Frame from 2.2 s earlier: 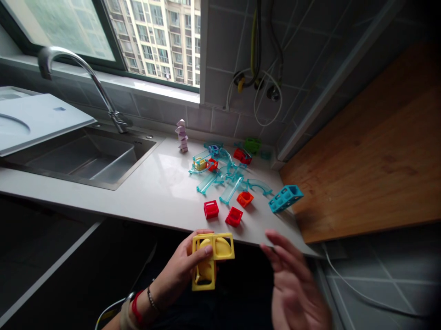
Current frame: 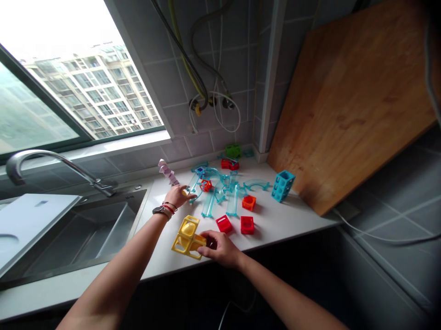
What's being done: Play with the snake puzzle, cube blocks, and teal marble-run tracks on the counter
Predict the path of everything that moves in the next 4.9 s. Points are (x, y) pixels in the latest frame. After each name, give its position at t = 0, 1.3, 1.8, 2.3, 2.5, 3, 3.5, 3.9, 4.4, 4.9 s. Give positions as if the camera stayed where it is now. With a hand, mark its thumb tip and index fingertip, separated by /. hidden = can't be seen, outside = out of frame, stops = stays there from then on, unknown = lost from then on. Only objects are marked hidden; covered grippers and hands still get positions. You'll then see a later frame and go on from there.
yellow L-shaped cube assembly: (188, 238) (188, 239) (188, 239) (192, 245) (201, 259) (213, 272) (218, 274) (222, 269) (226, 269) (232, 277)
yellow cube block: (186, 192) (197, 277) (221, 247) (225, 236) (223, 242) (226, 254) (230, 253) (233, 250) (237, 251) (241, 263)
left hand: (197, 195)/(191, 190) (180, 271)/(192, 259) (176, 247)/(170, 233) (192, 250)/(192, 239) (200, 261)/(200, 247) (216, 268)/(214, 252) (221, 268)/(217, 252) (224, 263)/(214, 246) (229, 265)/(217, 248) (235, 291)/(227, 245)
right hand: (199, 253)/(198, 240) (201, 291)/(195, 260) (234, 245)/(228, 240) (232, 240)/(231, 227) (231, 245)/(227, 229) (235, 261)/(228, 237) (239, 259)/(232, 234) (239, 263)/(236, 232) (244, 264)/(239, 233) (253, 283)/(243, 250)

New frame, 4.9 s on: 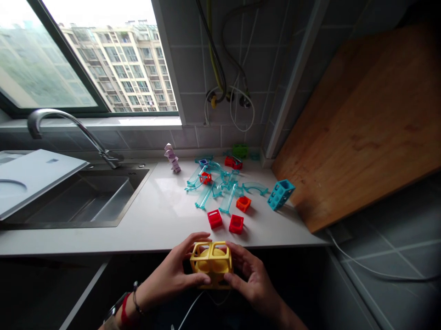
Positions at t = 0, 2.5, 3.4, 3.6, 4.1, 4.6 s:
yellow L-shaped cube assembly: (208, 267) (256, 256) (226, 146) (226, 148) (227, 151) (228, 151)
yellow cube block: (220, 256) (267, 249) (231, 143) (230, 144) (230, 148) (231, 148)
left hand: (208, 280)/(211, 237) (243, 180)/(246, 170) (227, 150)/(227, 140) (229, 145)/(227, 141) (227, 150)/(226, 146) (230, 150)/(229, 145)
right hand: (228, 278)/(225, 245) (276, 263)/(268, 238) (266, 217)/(261, 217) stops

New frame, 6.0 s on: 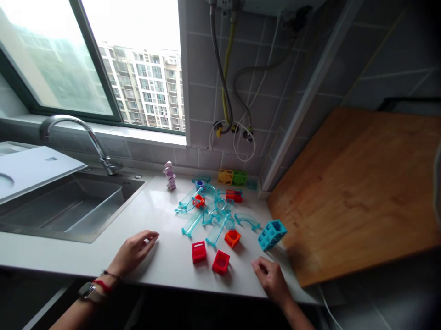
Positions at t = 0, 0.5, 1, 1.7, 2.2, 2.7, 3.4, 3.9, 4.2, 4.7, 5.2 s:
orange cube block: (232, 238) (232, 238) (232, 238) (241, 242) (247, 257) (245, 257) (242, 258) (240, 258) (241, 257) (242, 256) (246, 252)
orange cube block: (198, 202) (198, 202) (198, 202) (198, 202) (199, 199) (200, 198) (199, 197) (198, 195) (200, 193) (189, 200) (193, 209)
straight teal track: (193, 223) (193, 223) (193, 223) (193, 223) (193, 223) (193, 223) (191, 223) (194, 214) (194, 214) (197, 214) (204, 211)
left hand: (157, 241)/(158, 239) (155, 241)/(157, 239) (154, 243)/(157, 242) (203, 201)/(200, 194) (200, 202)/(198, 194) (203, 201)/(202, 196) (205, 201)/(210, 191) (201, 202)/(205, 197) (204, 199)/(203, 191) (189, 198)/(185, 197) (189, 209)/(189, 204)
right hand: (252, 264)/(260, 276) (249, 276)/(253, 287) (231, 237)/(233, 235) (239, 240)/(237, 230) (249, 251)/(246, 243) (246, 251)/(244, 244) (244, 252)/(242, 244) (244, 252)/(240, 244) (244, 252)/(241, 244) (245, 252)/(243, 244) (252, 247)/(248, 240)

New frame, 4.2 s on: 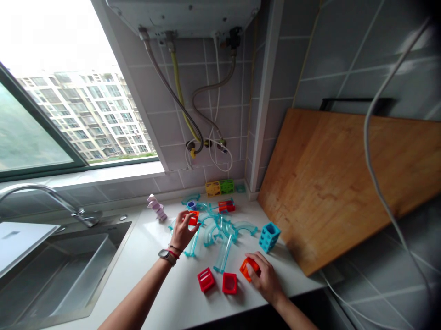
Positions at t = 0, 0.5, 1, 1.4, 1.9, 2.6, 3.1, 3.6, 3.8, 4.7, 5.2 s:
orange cube block: (249, 269) (249, 268) (252, 264) (233, 276) (235, 286) (240, 291) (240, 301) (251, 295) (265, 270) (257, 261) (257, 261)
orange cube block: (193, 218) (183, 231) (189, 242) (211, 286) (214, 294) (221, 297) (222, 314) (232, 302) (252, 277) (255, 268) (254, 267)
orange cube block: (223, 206) (223, 206) (223, 206) (223, 206) (223, 206) (223, 206) (223, 206) (223, 206) (223, 206) (223, 206) (233, 203)
left hand: (198, 224)/(195, 217) (182, 231)/(179, 229) (184, 246)/(183, 239) (210, 292)/(205, 281) (214, 304)/(208, 287) (221, 314)/(217, 282) outside/(235, 294) (246, 318)/(241, 284) (237, 273)/(235, 253) (228, 207)/(227, 202) (226, 204)/(226, 200)
right hand: (250, 265)/(245, 257) (251, 265)/(247, 256) (255, 260)/(251, 252) (241, 274)/(236, 259) (238, 288)/(236, 268) (240, 288)/(242, 276) (241, 302)/(242, 286) (251, 315)/(248, 285) (260, 282)/(262, 264) (256, 271)/(258, 256) (255, 272)/(258, 257)

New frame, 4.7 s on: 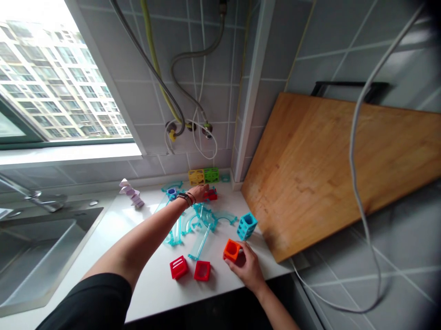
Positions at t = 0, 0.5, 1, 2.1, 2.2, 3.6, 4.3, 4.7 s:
orange cube block: (206, 195) (212, 193) (220, 210) (220, 210) (220, 210) (224, 196) (204, 224) outside
red cube block: (213, 195) (219, 194) (223, 204) (223, 204) (223, 204) (217, 198) (198, 218) (174, 302)
left hand: (209, 196)/(209, 191) (208, 194)/(208, 189) (212, 200)/(211, 198) (204, 213)/(204, 204) (202, 213)/(203, 205) (217, 192)/(214, 187) (196, 203)/(200, 200) (169, 270)/(185, 266)
right hand: (229, 260)/(233, 245) (228, 260)/(232, 247) (228, 261)/(232, 248) (230, 257)/(237, 238) (230, 257)/(237, 238) (230, 255)/(235, 241) (230, 256)/(235, 241) (235, 262)/(244, 240)

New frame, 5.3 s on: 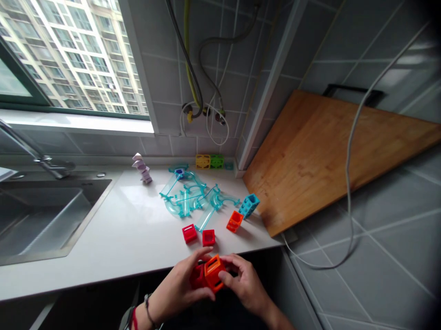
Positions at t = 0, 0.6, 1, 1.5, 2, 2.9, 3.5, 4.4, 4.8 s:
orange cube block: (236, 219) (236, 219) (236, 219) (235, 223) (211, 254) (217, 253) (216, 255) (193, 178) (186, 154)
orange cube block: (232, 226) (232, 226) (232, 226) (229, 228) (203, 262) (207, 263) (206, 265) (194, 188) (187, 161)
orange cube block: (216, 273) (249, 226) (238, 217) (241, 219) (226, 246) (233, 245) (232, 247) (194, 164) (186, 144)
red cube block: (199, 277) (145, 246) (141, 243) stops
left hand: (211, 297)/(214, 251) (158, 244)/(159, 236) (155, 241)/(142, 224) (152, 242)/(135, 229) (217, 271)/(217, 239) (225, 265)/(221, 233) (224, 269)/(221, 237) (192, 174)/(193, 168) (187, 144)/(186, 144)
right hand: (222, 272)/(218, 263) (254, 230)/(254, 220) (237, 221)/(241, 208) (235, 227)/(242, 215) (222, 271)/(224, 240) (231, 270)/(229, 239) (231, 273)/(223, 232) (238, 224)/(236, 225) (239, 223)/(236, 228)

